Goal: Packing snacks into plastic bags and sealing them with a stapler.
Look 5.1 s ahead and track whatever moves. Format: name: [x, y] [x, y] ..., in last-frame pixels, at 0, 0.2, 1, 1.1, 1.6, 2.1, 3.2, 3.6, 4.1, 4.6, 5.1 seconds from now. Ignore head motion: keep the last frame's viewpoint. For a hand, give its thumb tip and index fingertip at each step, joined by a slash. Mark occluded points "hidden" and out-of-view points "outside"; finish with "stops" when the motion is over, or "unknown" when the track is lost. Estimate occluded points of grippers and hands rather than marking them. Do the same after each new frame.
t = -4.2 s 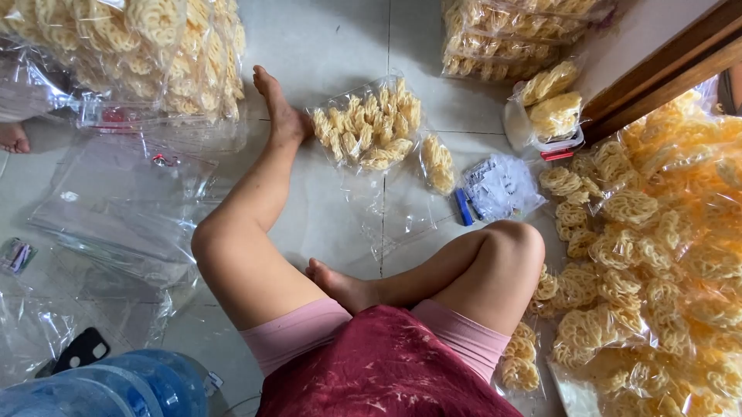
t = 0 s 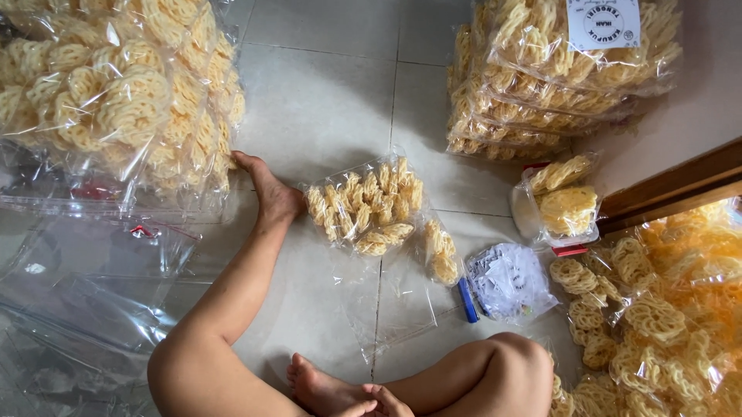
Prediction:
small packet of yellow crackers: hidden hidden [615, 415] [618, 414] [599, 361] [402, 395] [444, 322] [438, 244] [437, 231] [427, 231] [428, 234]
left hand: [221, 146]/[249, 169] [232, 166]/[245, 173] [295, 170]/[330, 145] [292, 171]/[321, 146] [265, 171]/[261, 155] [245, 172]/[279, 148] [406, 322]/[409, 301] [412, 332]/[394, 298] [373, 312]/[376, 315] [374, 315]/[378, 321] [372, 315]/[378, 329]

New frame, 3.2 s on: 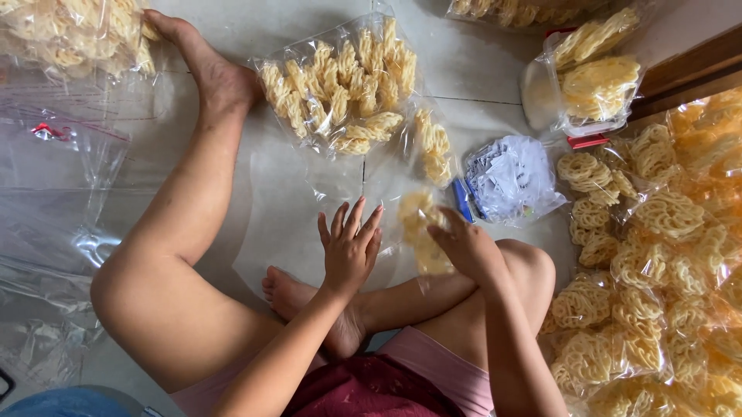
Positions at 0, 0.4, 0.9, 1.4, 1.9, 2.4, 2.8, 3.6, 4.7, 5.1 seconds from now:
large clear plastic bag of cracker packets: [354, 127] [354, 120] [352, 110] [351, 114] [345, 115] [345, 112] [350, 113] [347, 124] stops
small packet of yellow crackers: [423, 229] [423, 143] [423, 126] [411, 127] [411, 130] [415, 138] stops
small packet of yellow crackers: hidden hidden hidden hidden hidden hidden hidden [625, 273] [372, 266] [368, 268]
left hand: [379, 230]/[384, 208] [387, 241]/[367, 205] [347, 219]/[351, 222] [346, 223]/[352, 229] [344, 222]/[351, 237] [336, 214]/[346, 219] [329, 212]/[334, 211] [312, 229]/[299, 212] [352, 259]/[370, 246] [341, 256]/[364, 245]
right hand: [431, 232]/[437, 211] [414, 173]/[416, 141] [427, 159]/[430, 132] [409, 152]/[425, 134] [413, 143]/[426, 118] [391, 191]/[382, 174] [384, 218]/[413, 165] [616, 280]/[658, 287] [381, 306]/[400, 259] [373, 312]/[394, 264]

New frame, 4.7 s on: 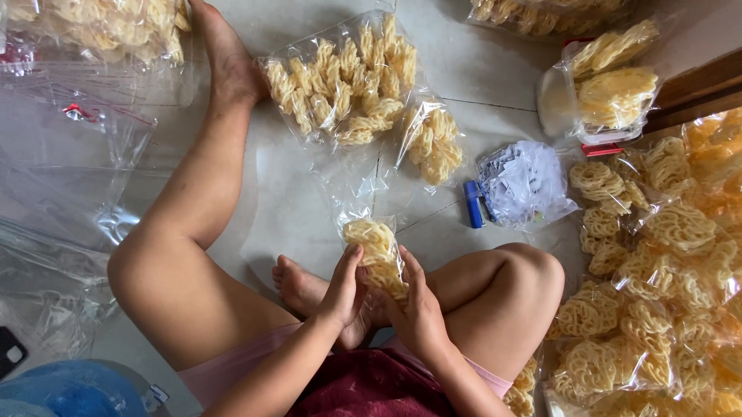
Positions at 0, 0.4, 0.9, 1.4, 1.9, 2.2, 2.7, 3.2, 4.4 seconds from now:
small packet of yellow crackers: [376, 257] [371, 259] [493, 229] [406, 220] [397, 196] [405, 185] [405, 161] [412, 152] [406, 158]
left hand: [357, 249]/[375, 240] [346, 245]/[368, 238] [392, 255]/[394, 247] [387, 227]/[401, 203] [375, 231]/[409, 211] [371, 234]/[367, 209] [349, 221]/[349, 227] [341, 204]/[345, 212] [333, 213]/[332, 211]
right hand: [382, 296]/[403, 251] [374, 301]/[397, 255] [501, 234]/[521, 206] [412, 231]/[420, 211] [405, 212]/[415, 180] [411, 193]/[418, 176] [409, 201]/[397, 185] [402, 197]/[387, 174] [614, 278]/[629, 270]

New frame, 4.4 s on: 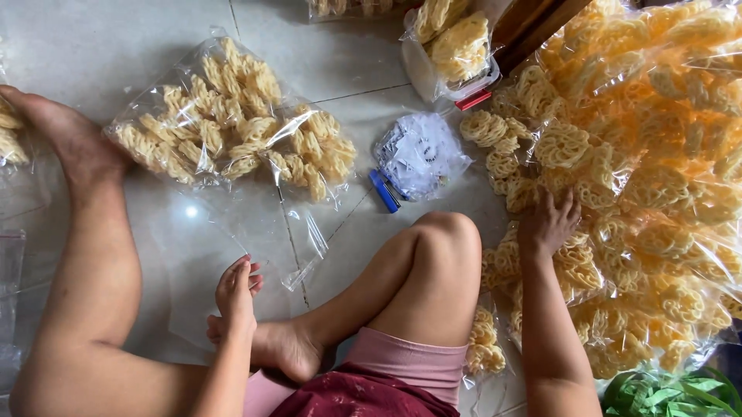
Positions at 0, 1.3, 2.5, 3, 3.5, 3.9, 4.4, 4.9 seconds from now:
small packet of yellow crackers: [490, 132] [298, 275] [291, 284] [307, 300] [321, 266] [293, 270] [360, 320] [371, 251]
left hand: [247, 261]/[247, 257] [283, 299]/[266, 271] [227, 305]/[273, 278] [259, 284]/[299, 286] [288, 309]/[282, 258] [251, 282]/[269, 284] [321, 340]/[338, 314] [347, 303]/[315, 252]
right hand: [531, 203]/[539, 190] [311, 300]/[307, 282] [287, 339]/[288, 302] [319, 312]/[302, 284] [306, 307]/[328, 269] [306, 297]/[318, 244] [317, 278]/[298, 266] [374, 259]/[367, 232]

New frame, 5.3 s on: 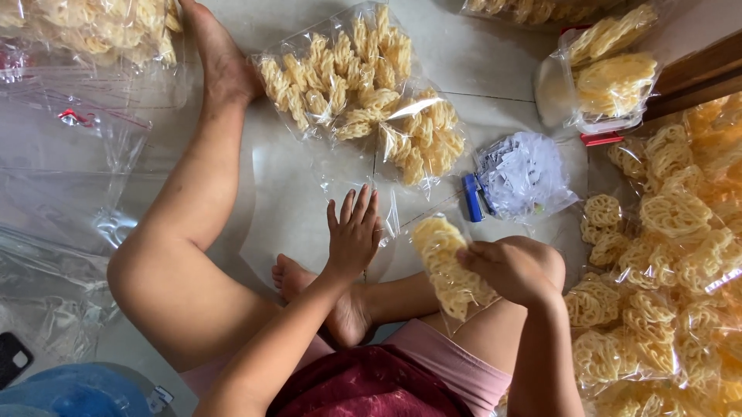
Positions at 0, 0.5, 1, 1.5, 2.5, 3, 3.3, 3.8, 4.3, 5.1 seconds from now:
small packet of yellow crackers: [450, 264] [380, 159] [377, 161] [381, 149] [389, 162] stops
small packet of yellow crackers: [604, 229] [604, 229] [604, 229] [604, 229] [604, 229] [631, 210] [567, 204] [389, 252] [388, 264] [359, 243]
left hand: [380, 218]/[378, 191] [382, 221]/[383, 192] [354, 192]/[361, 209] [343, 198]/[355, 210] [347, 208]/[352, 211] [337, 221]/[342, 216] [361, 228]/[366, 215] [390, 253]/[380, 224] [389, 262]/[381, 235] [334, 224]/[328, 219]
right hand: [463, 259]/[469, 254] [379, 189]/[379, 151] [376, 203]/[361, 177] [378, 178]/[361, 160] [585, 210]/[593, 203] [630, 241]/[652, 224] [590, 237]/[582, 220] [384, 266]/[394, 228] [400, 245]/[392, 245] [376, 280]/[388, 233]

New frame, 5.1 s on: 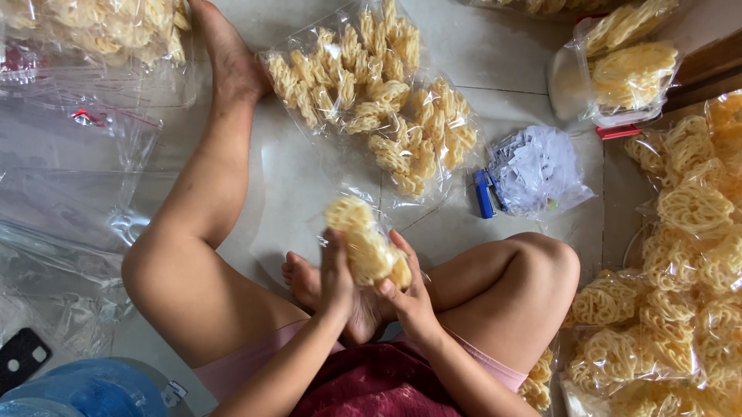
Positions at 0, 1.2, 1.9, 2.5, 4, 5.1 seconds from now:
large clear plastic bag of cracker packets: [369, 111] [378, 110] [378, 109] [377, 96] stops
small packet of yellow crackers: [366, 242] [391, 171] [388, 157] [403, 166] stops
small packet of yellow crackers: hidden hidden hidden hidden outside [358, 265]
left hand: [342, 223]/[337, 218] [402, 227]/[397, 193] [374, 194]/[376, 209] [356, 198]/[361, 203] [345, 208]/[346, 209] [340, 251]/[354, 246]
right hand: [383, 278]/[396, 233] [397, 214]/[410, 181] [381, 185]/[363, 164] [375, 206]/[379, 164] outside [384, 297]/[379, 277]

